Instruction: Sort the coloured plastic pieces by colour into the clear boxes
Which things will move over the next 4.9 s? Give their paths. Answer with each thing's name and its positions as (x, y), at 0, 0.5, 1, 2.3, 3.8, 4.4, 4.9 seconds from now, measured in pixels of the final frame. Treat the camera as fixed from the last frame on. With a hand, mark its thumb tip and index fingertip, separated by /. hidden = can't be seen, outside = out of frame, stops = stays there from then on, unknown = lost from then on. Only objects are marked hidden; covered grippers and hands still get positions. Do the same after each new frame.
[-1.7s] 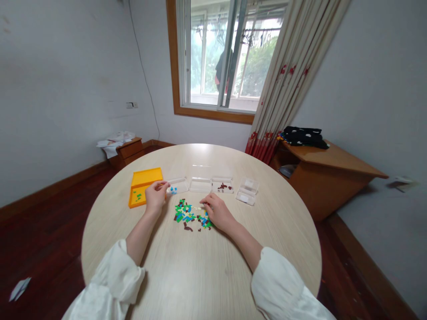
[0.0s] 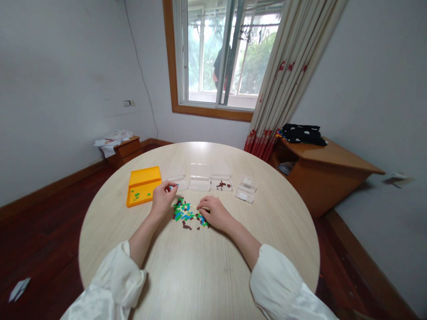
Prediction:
small blue plastic piece: (176, 187) (168, 185) hidden hidden hidden hidden hidden
small pale yellow plastic piece: hidden hidden hidden (193, 194) (197, 200) (201, 198) (204, 186)
left hand: (177, 186)/(177, 188) (167, 186)/(167, 184) (185, 193)/(187, 190) (193, 193)/(191, 192) (200, 197)/(196, 201) (195, 193)/(192, 194) (186, 194)/(188, 196)
right hand: (200, 210)/(196, 212) (200, 210)/(196, 213) (201, 206)/(197, 207) (205, 200)/(200, 202) (197, 203)/(194, 200) (202, 197)/(199, 197) (204, 189)/(200, 184)

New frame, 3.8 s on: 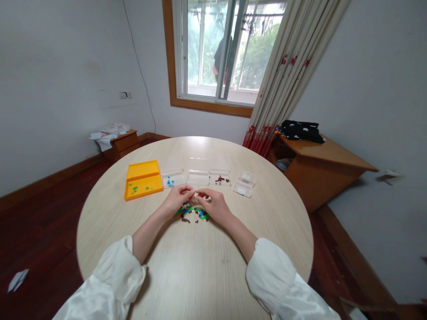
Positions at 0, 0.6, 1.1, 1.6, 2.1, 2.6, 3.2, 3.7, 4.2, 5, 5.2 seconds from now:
small pale yellow plastic piece: (195, 194) (200, 192) (202, 181) (199, 179) (199, 179) hidden hidden hidden hidden hidden hidden
small pale yellow plastic piece: hidden hidden hidden hidden (192, 199) (194, 191) (193, 190) (198, 186) (205, 179) hidden hidden
left hand: (198, 191)/(195, 195) (194, 187)/(191, 188) (185, 188)/(187, 190) (190, 197)/(191, 196) (189, 200)/(192, 201) (193, 192)/(196, 194) (194, 190)/(193, 192) (190, 189)/(190, 191) (188, 188)/(190, 191) (190, 187)/(193, 192) (190, 192)/(191, 195)
right hand: (196, 197)/(193, 194) (200, 191)/(198, 191) (203, 183)/(198, 178) (192, 203)/(192, 203) (195, 200)/(192, 203) (194, 189)/(193, 190) (194, 189)/(192, 189) (199, 186)/(197, 185) (208, 182)/(202, 175) (197, 187)/(196, 193) (202, 184)/(202, 191)

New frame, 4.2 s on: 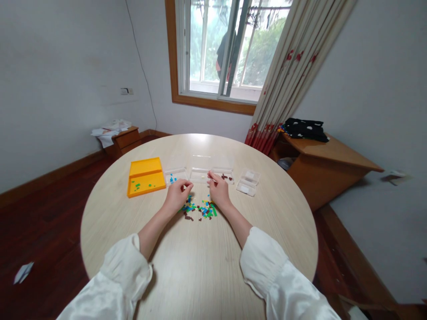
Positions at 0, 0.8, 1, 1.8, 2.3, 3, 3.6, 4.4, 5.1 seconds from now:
small pale yellow plastic piece: hidden (201, 185) (206, 180) (207, 179) (206, 177) hidden hidden hidden hidden
small pale yellow plastic piece: hidden hidden hidden hidden hidden (194, 191) (193, 185) (204, 179) (205, 174)
left hand: (192, 185)/(193, 188) (194, 184)/(197, 189) (193, 189)/(194, 192) (193, 198)/(195, 199) (193, 196)/(195, 198) (193, 191)/(194, 193) (197, 182)/(197, 186) (192, 193)/(192, 193) (191, 197)/(193, 197)
right hand: (211, 180)/(205, 172) (200, 184)/(200, 190) (206, 181)/(206, 189) (207, 179)/(205, 183) (208, 182)/(205, 179) (207, 181)/(200, 176) (195, 186)/(194, 187) (207, 181)/(202, 181) (208, 184)/(204, 171)

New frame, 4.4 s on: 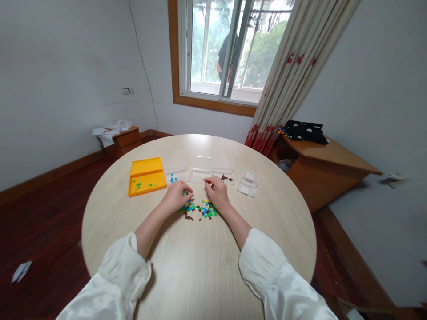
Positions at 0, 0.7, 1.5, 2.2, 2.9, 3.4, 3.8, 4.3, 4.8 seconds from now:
small pale yellow plastic piece: hidden hidden (193, 188) (203, 183) (208, 176) hidden hidden hidden hidden
right hand: (208, 183)/(203, 182) (208, 185)/(205, 172) (196, 191)/(193, 189) (204, 185)/(200, 184) (209, 181)/(205, 172) (207, 186)/(199, 183) (194, 203)/(192, 203) (193, 205)/(191, 206) (195, 196)/(193, 198)

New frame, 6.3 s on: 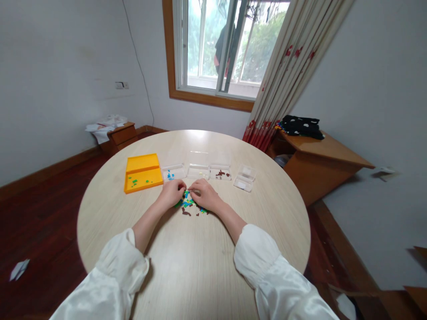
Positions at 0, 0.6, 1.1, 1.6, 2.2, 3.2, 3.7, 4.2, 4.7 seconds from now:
small blue plastic piece: hidden (188, 193) (190, 187) (192, 183) (188, 181) (169, 174) hidden hidden hidden
small blue plastic piece: hidden hidden hidden hidden hidden hidden (191, 199) (194, 189) (194, 187)
left hand: (182, 188)/(187, 190) (183, 190)/(187, 192) (188, 188)/(189, 189) (191, 184)/(193, 186) (186, 181)/(188, 182) (169, 177)/(170, 178) (175, 176)/(176, 177) (189, 185)/(187, 189) (193, 187)/(192, 189)
right hand: (192, 192)/(187, 193) (189, 195)/(190, 195) (191, 188)/(191, 189) (193, 183)/(192, 185) (194, 185)/(192, 185) (195, 201)/(188, 201) (195, 201)/(190, 201) (196, 191)/(193, 192) (198, 188)/(194, 189)

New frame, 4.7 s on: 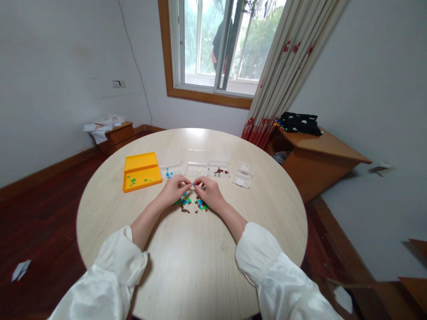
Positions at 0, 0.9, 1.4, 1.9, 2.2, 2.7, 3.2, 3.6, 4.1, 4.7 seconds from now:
small blue plastic piece: (192, 185) (173, 174) (171, 175) hidden hidden hidden hidden hidden hidden hidden
small blue plastic piece: hidden hidden hidden (188, 195) (189, 194) (192, 187) (182, 179) (169, 173) stops
left hand: (191, 185)/(191, 187) (173, 173)/(174, 175) (169, 175)/(170, 175) (169, 175)/(170, 175) (172, 175)/(174, 175) (191, 187)/(191, 189) (182, 180)/(182, 182) (168, 174)/(168, 175) stops
right hand: (196, 186)/(193, 186) (189, 193)/(184, 193) (187, 197)/(184, 199) (189, 195)/(187, 198) (191, 194)/(188, 196) (196, 188)/(191, 189) (194, 188)/(189, 186) (191, 194)/(185, 197) (187, 199)/(181, 201) (186, 199)/(179, 201)

